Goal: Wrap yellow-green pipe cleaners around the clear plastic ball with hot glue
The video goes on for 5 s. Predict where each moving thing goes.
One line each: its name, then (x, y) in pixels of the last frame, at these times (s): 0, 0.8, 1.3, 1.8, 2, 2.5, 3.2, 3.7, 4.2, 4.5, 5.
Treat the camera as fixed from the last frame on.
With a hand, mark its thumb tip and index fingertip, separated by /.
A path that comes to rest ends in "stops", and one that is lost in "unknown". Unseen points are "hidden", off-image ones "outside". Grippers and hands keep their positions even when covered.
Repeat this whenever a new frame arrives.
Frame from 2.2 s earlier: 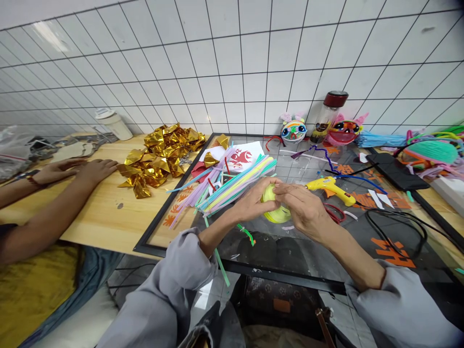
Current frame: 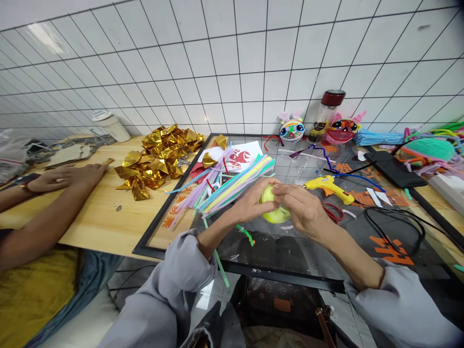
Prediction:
right hand: (286, 202)/(270, 203) (286, 202)/(270, 202) (287, 204)/(271, 203) (288, 202)/(273, 204) (286, 202)/(272, 203) (286, 203)/(272, 204) (300, 195)/(289, 173) (284, 205)/(276, 178) (284, 206)/(273, 181) (288, 199)/(275, 191) (280, 202)/(274, 198)

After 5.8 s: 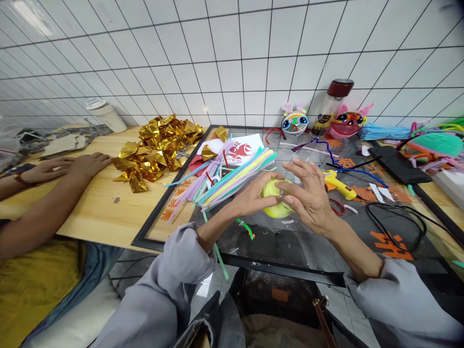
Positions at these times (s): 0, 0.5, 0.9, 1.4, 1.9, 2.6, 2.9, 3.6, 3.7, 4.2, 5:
left hand: (279, 199)/(283, 181) (279, 200)/(281, 178) (278, 199)/(283, 176) (279, 197)/(279, 181) (277, 190)/(273, 181) (280, 190)/(273, 180) (286, 209)/(276, 181) (281, 207)/(274, 179) (281, 207)/(274, 179) (280, 193)/(277, 174) (282, 203)/(273, 173)
right hand: (286, 197)/(274, 187) (300, 187)/(291, 165) (292, 202)/(281, 174) (297, 191)/(291, 181) (286, 200)/(287, 199) (287, 199)/(284, 198) (288, 197)/(285, 196) (285, 213)/(282, 170) (282, 215)/(279, 171) (273, 208)/(277, 180) (314, 178)/(324, 169)

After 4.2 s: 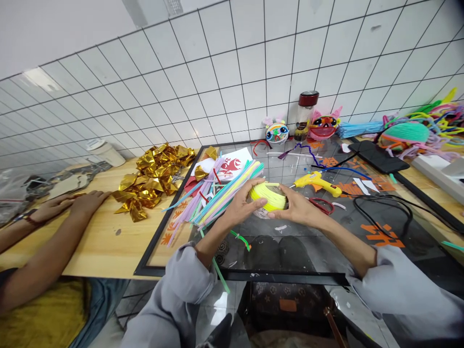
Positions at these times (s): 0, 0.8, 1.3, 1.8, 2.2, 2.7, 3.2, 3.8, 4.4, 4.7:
yellow hot glue gun: (316, 182) (314, 180) (312, 178) (295, 173) stops
left hand: (268, 201)/(265, 182) (271, 210)/(260, 182) (270, 213)/(262, 184) stops
right hand: (265, 215)/(266, 188) (300, 181)/(309, 171) (311, 184)/(316, 182) (295, 183)/(299, 180) (296, 183)/(300, 179) (296, 183)/(300, 179) (298, 183)/(302, 181) stops

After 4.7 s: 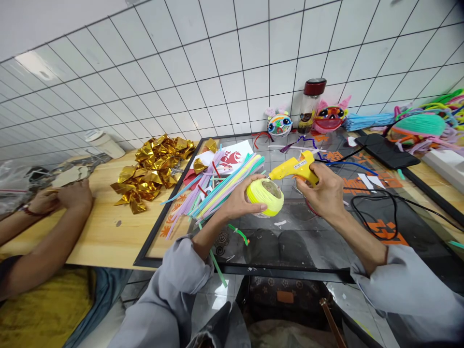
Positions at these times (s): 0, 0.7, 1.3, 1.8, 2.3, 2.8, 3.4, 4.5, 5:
right hand: (299, 178)/(305, 179) (302, 178)/(312, 182) stops

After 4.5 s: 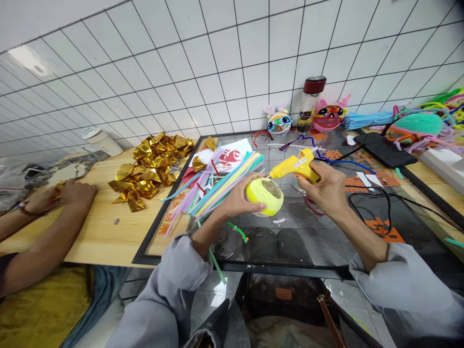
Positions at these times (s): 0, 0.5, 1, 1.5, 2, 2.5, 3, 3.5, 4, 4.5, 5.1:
yellow hot glue gun: (298, 164) (298, 165) (299, 166) (307, 172) (311, 173) stops
left hand: (268, 209)/(266, 177) (268, 209)/(266, 178) (268, 209)/(266, 178) (268, 211)/(267, 179) (270, 211)/(265, 179) (272, 215)/(269, 183) (272, 217)/(268, 183) (271, 218)/(267, 185) (271, 218)/(267, 186) stops
right hand: (300, 177)/(310, 181) (300, 176)/(311, 181) (300, 177)/(310, 181) (307, 179)/(314, 177) (309, 167)/(305, 169) (277, 191)/(279, 191) (278, 194)/(276, 197) (276, 198)/(274, 202) stops

